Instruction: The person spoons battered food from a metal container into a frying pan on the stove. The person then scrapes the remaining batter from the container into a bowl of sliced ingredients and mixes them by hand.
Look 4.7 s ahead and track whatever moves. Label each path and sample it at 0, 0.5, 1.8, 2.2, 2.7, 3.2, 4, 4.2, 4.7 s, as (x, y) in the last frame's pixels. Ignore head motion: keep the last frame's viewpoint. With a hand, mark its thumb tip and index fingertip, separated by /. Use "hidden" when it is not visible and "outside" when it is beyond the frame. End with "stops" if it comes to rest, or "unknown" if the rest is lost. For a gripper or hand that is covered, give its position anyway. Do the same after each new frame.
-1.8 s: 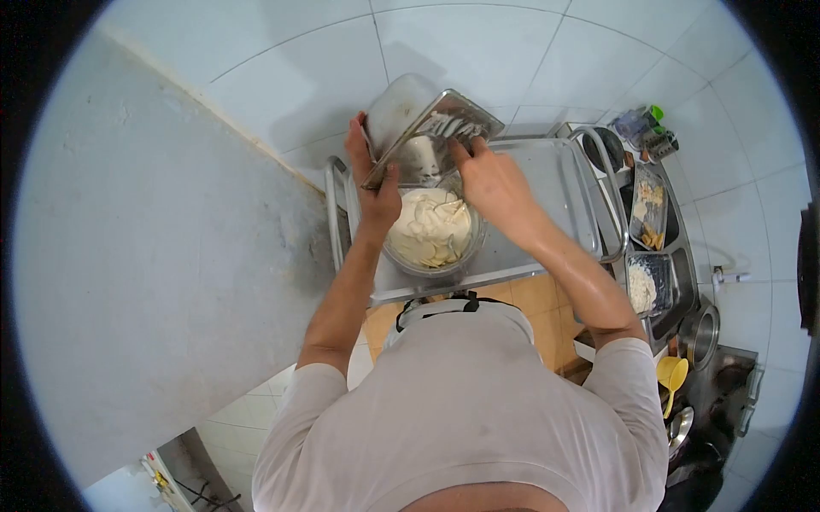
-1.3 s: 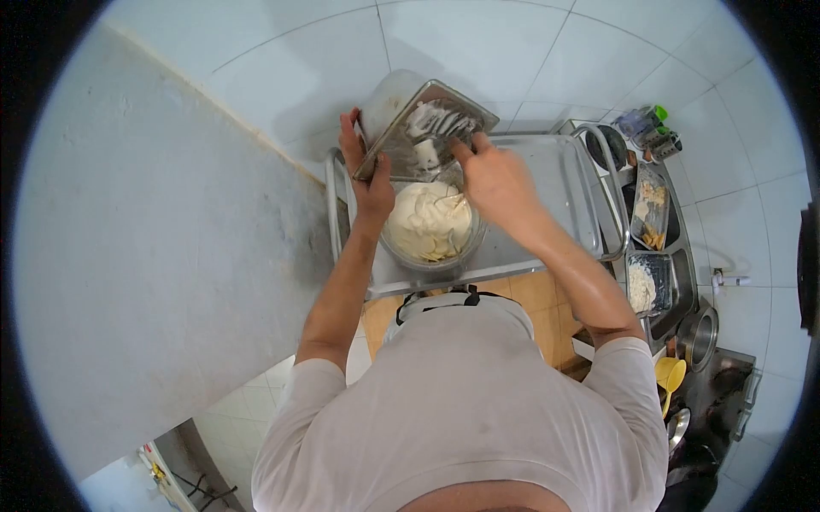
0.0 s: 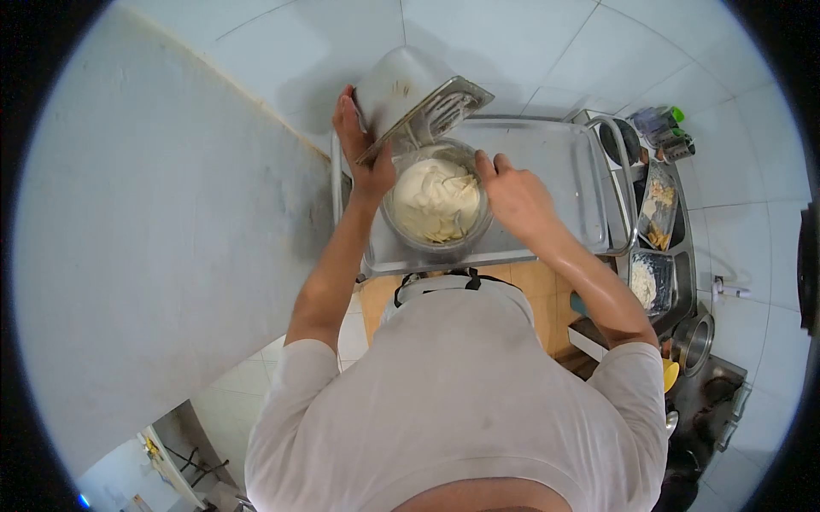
square steel batter container: (416, 102) (428, 111) (441, 104) (431, 106) (427, 107) (416, 104) (411, 112) (430, 118) (433, 120)
metal spoon: (461, 150) hidden (471, 121) (469, 158) (484, 150) (479, 160) (476, 137) (460, 129) (467, 144)
left hand: (389, 132)/(340, 97) (395, 141)/(353, 101) (404, 138)/(350, 96) (394, 133)/(345, 98) (389, 128)/(340, 102) (376, 123)/(331, 106) (376, 132)/(328, 110) (395, 141)/(348, 109) (402, 144)/(361, 107)
right hand: (497, 185)/(485, 155) (492, 156)/(490, 134) (495, 151)/(486, 118) (505, 198)/(493, 166) (516, 176)/(506, 155) (515, 186)/(505, 165) (511, 162)/(496, 139) (483, 155)/(474, 129) (494, 185)/(487, 151)

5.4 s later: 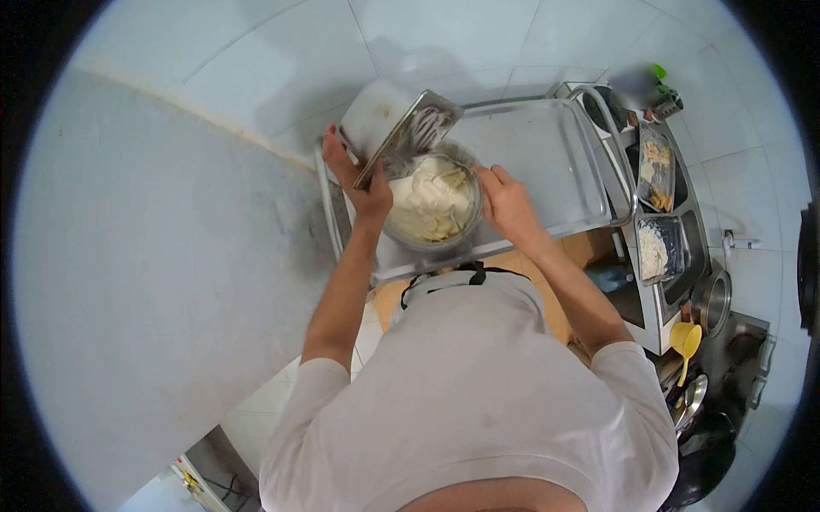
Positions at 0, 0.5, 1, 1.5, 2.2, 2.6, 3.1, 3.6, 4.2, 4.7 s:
square steel batter container: (397, 131) (389, 127) (395, 132) (400, 135) (392, 131) (383, 134) (366, 134) (365, 134) (377, 137) (372, 136)
metal spoon: (456, 163) (454, 171) (435, 162) (443, 148) (443, 171) (448, 176) (445, 177) (448, 155) (448, 156) (444, 182)
left hand: (373, 157)/(327, 132) (370, 155)/(323, 132) (378, 160)/(335, 131) (370, 162)/(319, 137) (371, 158)/(324, 133) (356, 155)/(309, 139) (335, 158)/(304, 153) (336, 157)/(311, 153) (345, 158)/(308, 152) (344, 157)/(310, 154)
right hand: (488, 192)/(476, 166) (475, 194)/(466, 167) (457, 180)/(461, 171) (467, 180)/(461, 155) (470, 192)/(467, 176) (479, 195)/(469, 176) (476, 196)/(466, 176) (478, 170)/(467, 155) (472, 169)/(468, 152) (464, 204)/(459, 186)

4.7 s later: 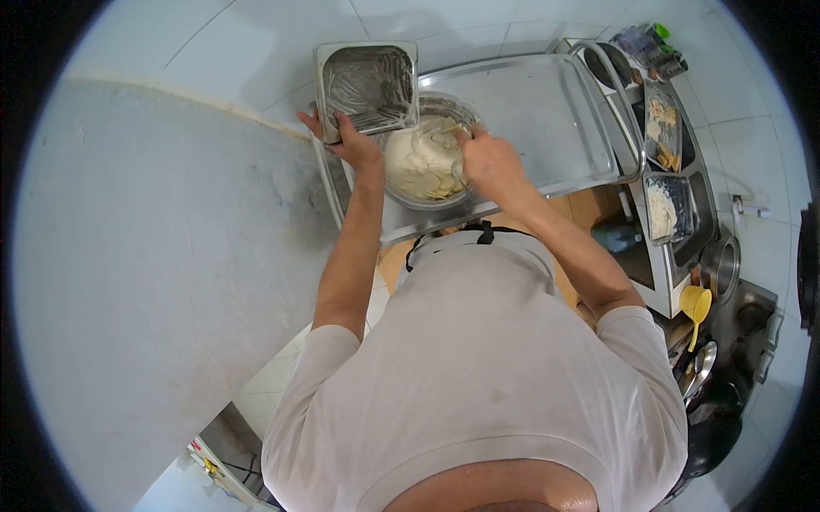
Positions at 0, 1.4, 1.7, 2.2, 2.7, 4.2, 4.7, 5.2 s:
square steel batter container: (366, 90) (387, 111) (387, 104) (372, 98) (371, 98) (373, 99) (372, 94) (369, 93)
metal spoon: (446, 132) (462, 94) (457, 121) (464, 109) (455, 103) (460, 92) (455, 104) (449, 126)
left hand: (338, 113)/(301, 114) (352, 125)/(362, 124) (349, 122)/(343, 116) (344, 119)/(333, 113) (341, 121)/(345, 114) (341, 120)/(356, 113) (338, 117)/(353, 109) (342, 114)/(344, 109)
right hand: (468, 154)/(462, 136) (493, 106)/(489, 102) (489, 131)/(483, 124) (495, 115)/(489, 109) (488, 110)/(480, 102) (493, 95)/(483, 89) (491, 107)/(480, 102) (483, 126)/(476, 124)

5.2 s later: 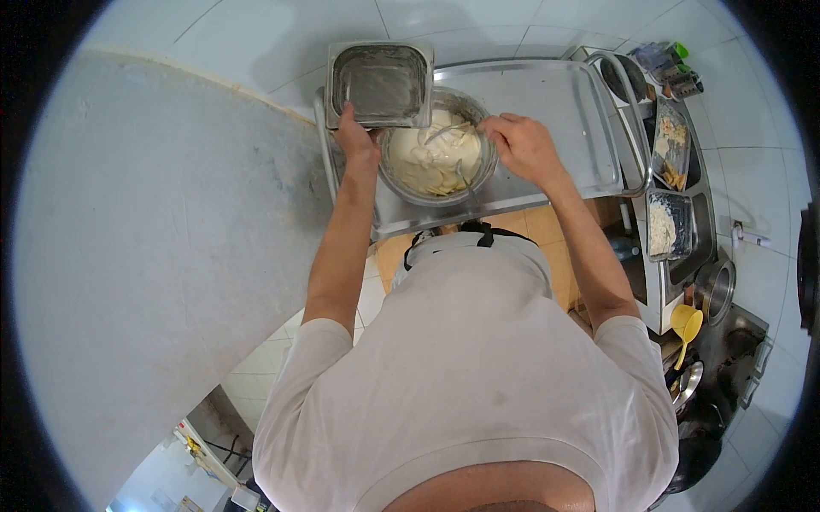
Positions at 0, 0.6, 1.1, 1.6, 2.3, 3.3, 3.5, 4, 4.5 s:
square steel batter container: (379, 84) (392, 85) (398, 89) (397, 87) (414, 81) (443, 58) (448, 61) (454, 59) (445, 62)
metal spoon: (457, 127) (449, 113) (445, 111) (456, 105) (447, 77) (465, 80) (464, 78) (466, 64) (460, 53)
left hand: (350, 104)/(353, 99) (352, 106)/(327, 93) (359, 108)/(323, 92) (366, 111)/(319, 90) (391, 90)/(349, 56) (409, 66)/(361, 20) (412, 68)/(368, 25) (418, 65)/(367, 25) (414, 55)/(366, 31)
right hand: (492, 131)/(485, 127) (480, 116)/(473, 112) (478, 113)/(471, 109) (483, 116)/(477, 109) (461, 89)/(467, 77) (476, 97)/(480, 78) (482, 102)/(485, 75) (482, 92)/(488, 67) (486, 80)/(471, 50)

